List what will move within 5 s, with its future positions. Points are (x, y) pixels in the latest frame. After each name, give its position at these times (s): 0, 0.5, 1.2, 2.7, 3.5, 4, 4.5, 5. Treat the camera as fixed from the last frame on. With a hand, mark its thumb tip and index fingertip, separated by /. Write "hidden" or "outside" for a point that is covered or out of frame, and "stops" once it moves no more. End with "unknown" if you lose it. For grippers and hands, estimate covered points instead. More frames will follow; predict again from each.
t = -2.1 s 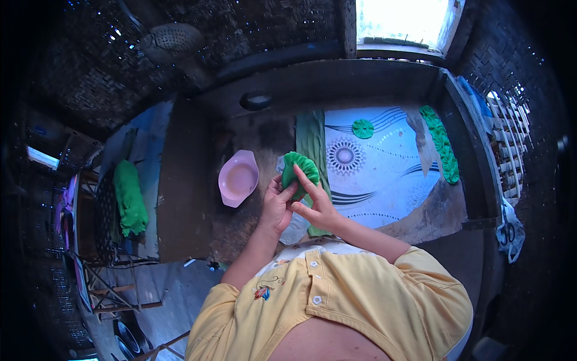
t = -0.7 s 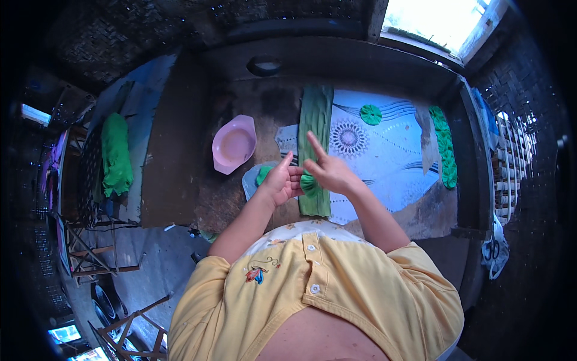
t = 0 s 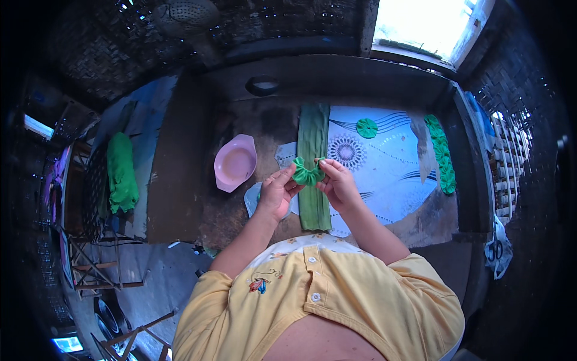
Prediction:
pleated green dough rosette: (307, 174) (308, 177) (309, 176) (307, 185) (328, 168) (372, 154) stops
left hand: (289, 165)/(296, 166) (290, 166)/(297, 168) (296, 178)/(296, 168) (300, 172)/(304, 156) (295, 171)/(285, 140) (272, 181)/(258, 155) (250, 209)/(245, 202) (264, 213)/(246, 204)
right hand: (324, 162)/(318, 161) (317, 170)/(312, 155) (319, 188)/(303, 152) (317, 176)/(311, 156) (337, 159)/(338, 134) (380, 153)/(392, 142) (316, 154)/(323, 153) (241, 185)/(242, 168)

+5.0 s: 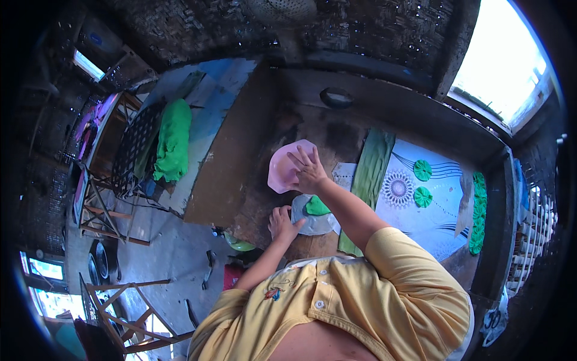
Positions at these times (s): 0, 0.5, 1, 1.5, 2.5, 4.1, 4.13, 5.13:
flat piece of green dough: (316, 206) (316, 206) (340, 194) (349, 207) hidden (397, 217) (397, 214) (360, 213)
round translucent plastic sheet: (314, 216) (314, 216) (316, 208) (343, 209) (347, 219) (338, 235) stops
left hand: (303, 222)/(288, 208) (302, 215)/(287, 208) (296, 199)/(289, 199) (324, 190)/(321, 187) (334, 258)/(342, 256) (344, 211)/(337, 178) (347, 210)/(343, 175) (353, 210)/(349, 198)
right hand: (290, 188)/(295, 172) (318, 194)/(321, 186) (352, 184)/(341, 187) (350, 220)/(349, 206) (363, 222)/(365, 210) (407, 193)/(397, 204) (406, 193)/(396, 203) (380, 201)/(365, 206)

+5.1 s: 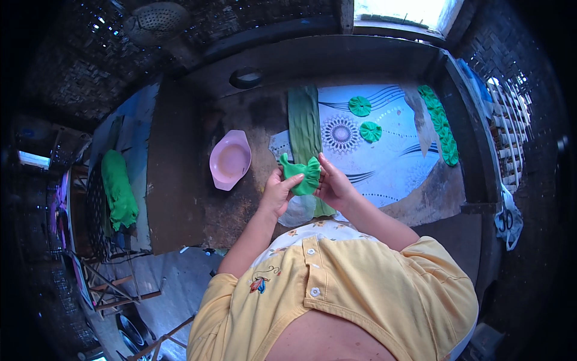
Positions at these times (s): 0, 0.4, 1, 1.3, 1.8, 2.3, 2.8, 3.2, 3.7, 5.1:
flat piece of green dough: (300, 176) (297, 175) (282, 176) (274, 175) stops
small green dough bud: hidden hidden (317, 173) (314, 157) (305, 166) (306, 168) (304, 171) (305, 175) (305, 179) (308, 184)
left hand: (300, 175)/(293, 166) (301, 173)/(291, 166) (287, 173)/(274, 168) (301, 170)/(312, 177) (289, 164)/(294, 163) (305, 171)/(300, 163) (305, 175)/(302, 168) (306, 178)/(305, 171) (304, 179)/(306, 172) (312, 185)/(310, 170)
right hand: (323, 154)/(310, 166) (307, 173)/(307, 170) (324, 159)/(317, 164) (325, 154)/(317, 155) (314, 170)/(312, 173) (316, 169)/(320, 169) (317, 175)/(312, 168) (314, 177)/(305, 161) (316, 180)/(305, 159) (316, 181)/(305, 154)

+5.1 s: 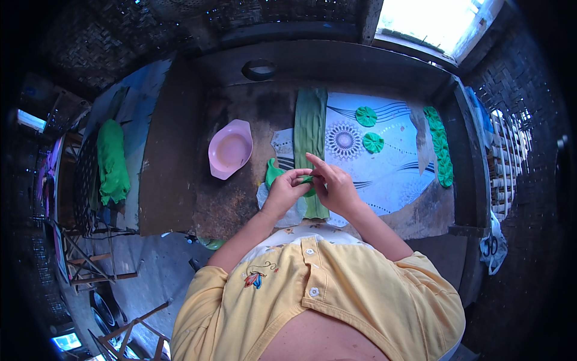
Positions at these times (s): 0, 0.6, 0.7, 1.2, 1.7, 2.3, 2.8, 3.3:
small green dough bud: (307, 184) (307, 186) (307, 185) (297, 170) (294, 169) (322, 149) (380, 109) (356, 92)
left hand: (311, 185)/(310, 170) (310, 187)/(306, 168) (309, 186)/(307, 167) (297, 173)/(299, 163) (274, 159)/(286, 158) (269, 158)/(284, 157) (280, 158)/(289, 159) (278, 152)/(294, 150)
right hand: (317, 182)/(310, 154) (317, 184)/(310, 157) (318, 184)/(311, 156) (322, 179)/(318, 149) (315, 190)/(301, 164) (330, 161)/(320, 149) (375, 124)/(378, 110) (348, 113)/(355, 94)

